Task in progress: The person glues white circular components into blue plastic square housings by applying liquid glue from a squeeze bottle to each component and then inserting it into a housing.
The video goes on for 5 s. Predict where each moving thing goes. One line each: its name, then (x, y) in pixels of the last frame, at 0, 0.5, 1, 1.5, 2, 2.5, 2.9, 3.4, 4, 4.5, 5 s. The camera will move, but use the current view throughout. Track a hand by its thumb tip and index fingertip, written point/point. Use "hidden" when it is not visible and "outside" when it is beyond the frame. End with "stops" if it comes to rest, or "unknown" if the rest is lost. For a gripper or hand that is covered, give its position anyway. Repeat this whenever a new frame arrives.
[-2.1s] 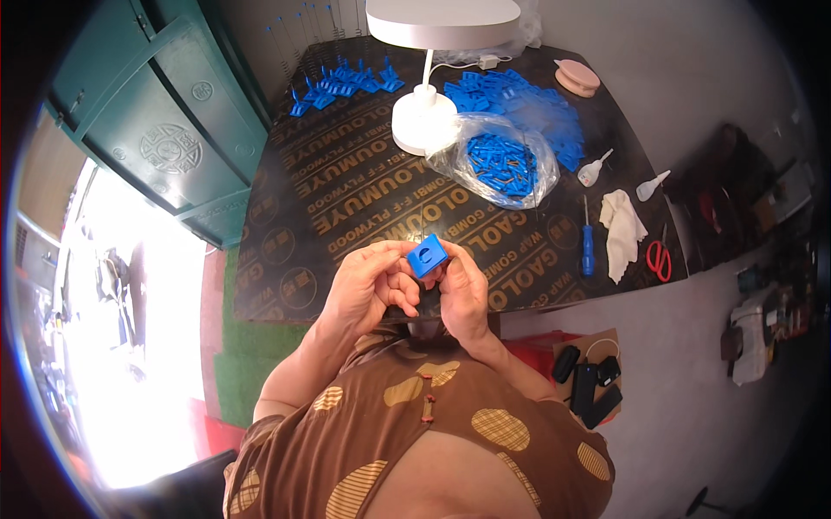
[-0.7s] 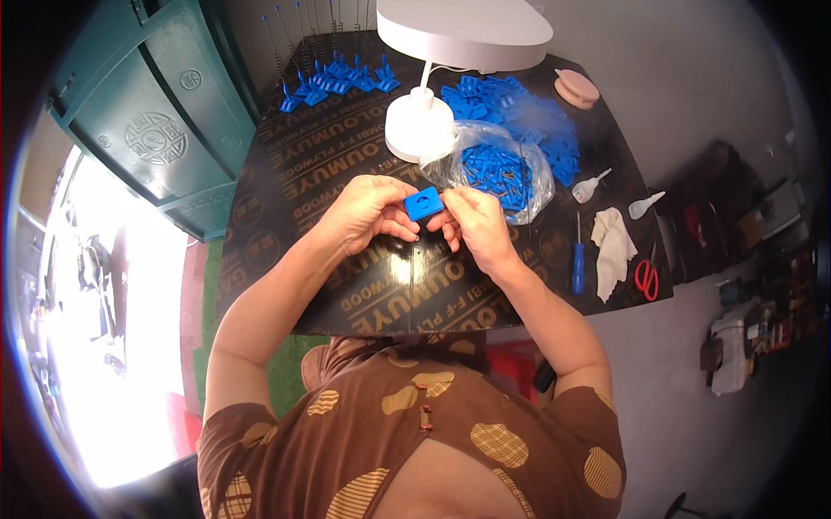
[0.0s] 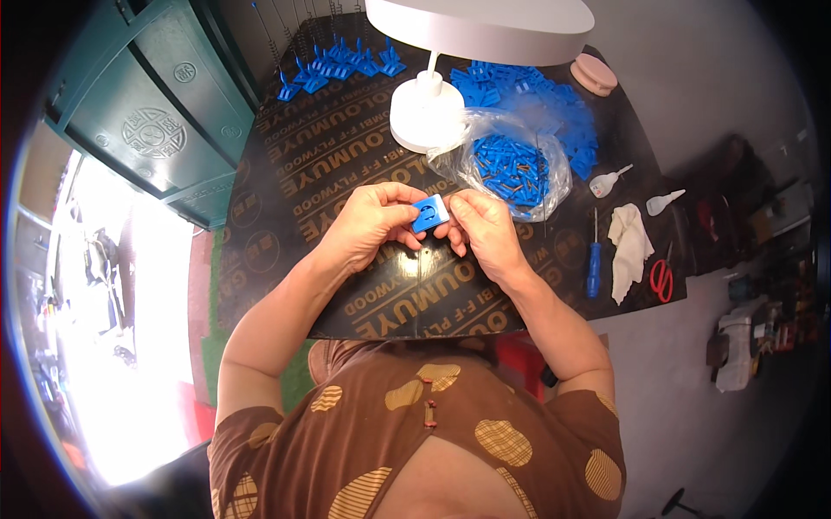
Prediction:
right hand: (454, 197)/(441, 211) (447, 204)/(439, 213) (446, 210)/(443, 214) (444, 211)/(442, 213) (443, 213)/(443, 216) (443, 210)/(442, 212) (439, 218)/(439, 207) (440, 216)/(439, 209) (444, 216)/(444, 216) stops

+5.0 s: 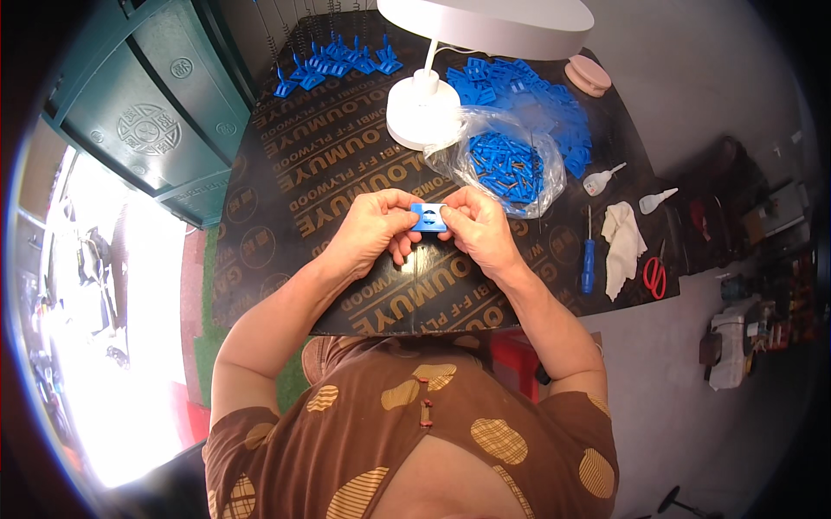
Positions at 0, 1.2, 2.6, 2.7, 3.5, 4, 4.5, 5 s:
blue plastic square housing: (428, 217) (429, 221) (427, 217) (426, 216) (427, 215) (429, 215) (429, 213) (394, 190)
right hand: (442, 209)/(440, 211) (440, 211)/(440, 214) (438, 217)/(440, 212) (438, 216)/(440, 211) (435, 214)/(439, 209) (441, 214)/(441, 208) (439, 210)/(442, 207) (406, 185)/(408, 181)

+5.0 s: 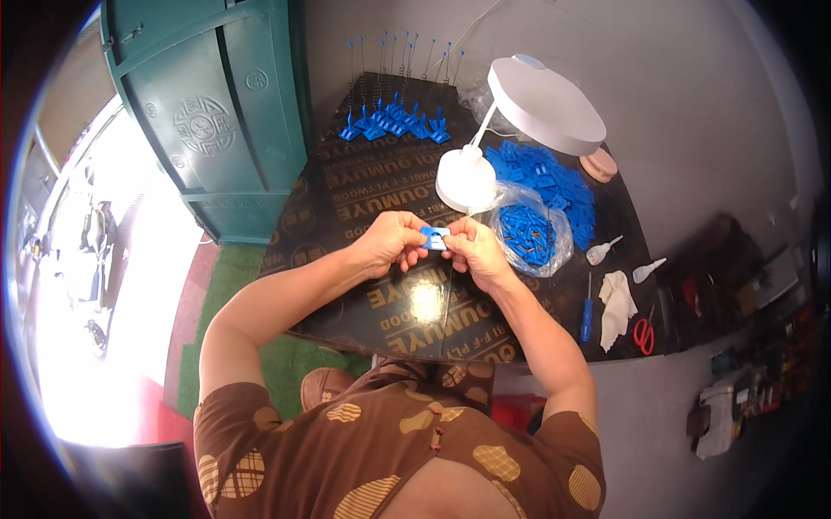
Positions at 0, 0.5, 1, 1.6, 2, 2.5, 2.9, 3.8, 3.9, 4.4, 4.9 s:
blue plastic square housing: (435, 239) (436, 254) (437, 258) (434, 260) (435, 260) (438, 252) (440, 253) stops
left hand: (424, 237)/(427, 235) (426, 254)/(429, 250) (427, 256)/(430, 252) (426, 259)/(429, 256) (425, 258)/(428, 255) (429, 250)/(432, 246) (431, 250)/(432, 248) (429, 255)/(431, 253) stops
right hand: (447, 236)/(448, 234) (446, 252)/(448, 249) (446, 255)/(449, 252) (445, 258)/(448, 255) (445, 259)/(447, 255) (448, 252)/(450, 250) stops

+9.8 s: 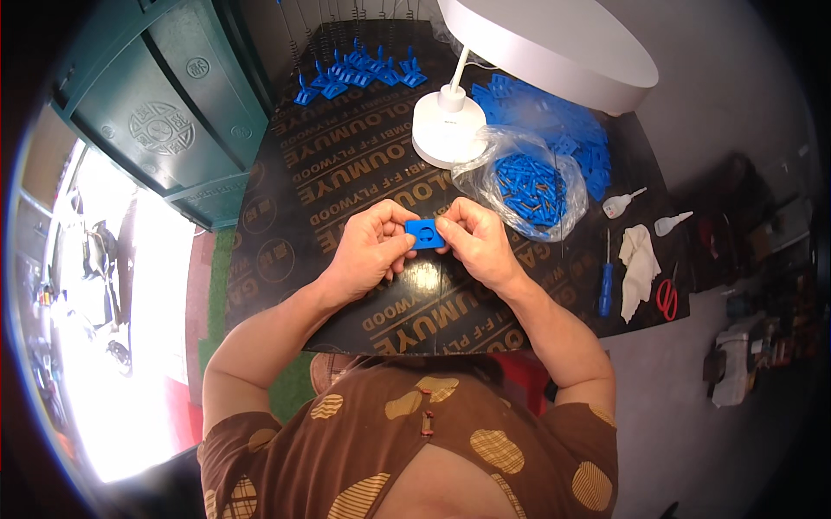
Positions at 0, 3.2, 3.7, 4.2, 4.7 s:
blue plastic square housing: (423, 234) (425, 218) (410, 222) (416, 226) (421, 226)
left hand: (413, 238)/(417, 228) (407, 208)/(414, 211) (393, 211)/(400, 216) (400, 216)/(405, 218) (403, 215)/(408, 218)
right hand: (437, 222)/(443, 233) (750, 452)/(766, 429) (734, 465)/(751, 432) (706, 480)/(724, 413) (458, 221)/(449, 205)

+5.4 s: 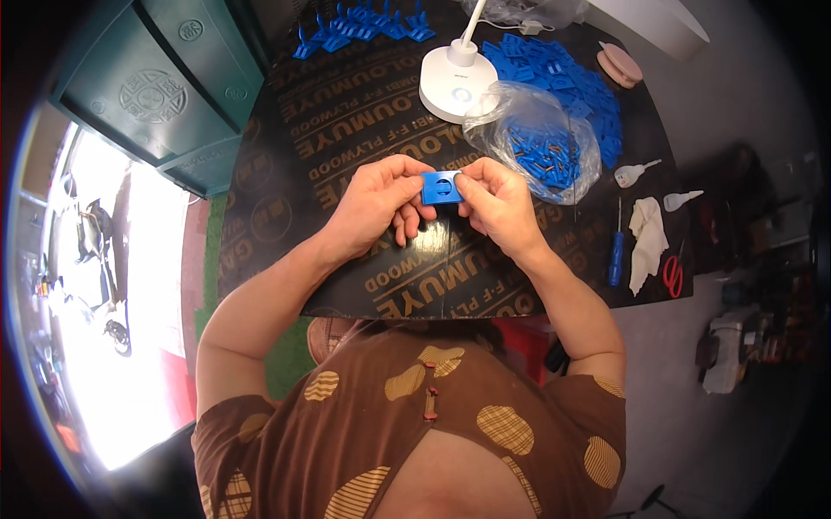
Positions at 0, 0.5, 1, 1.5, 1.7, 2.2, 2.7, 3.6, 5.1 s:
blue plastic square housing: (441, 187) (439, 184) (440, 183) (449, 174) (447, 170) (426, 186) (431, 184) (432, 184) (428, 203)
left hand: (424, 180)/(433, 180) (427, 188)/(431, 177) (410, 168)/(430, 174) (408, 176)/(424, 170) (424, 198)/(446, 187) (434, 193)/(442, 176) (427, 180)/(445, 181) (428, 195)/(437, 167) (432, 206)/(437, 184)
right hand: (458, 179)/(455, 184) (453, 181)/(450, 180) (454, 180)/(452, 180) (466, 173)/(460, 171) (468, 172)/(461, 173) (449, 191)/(449, 206) (446, 199)/(442, 218) (442, 197)/(425, 223) (446, 192)/(452, 214)

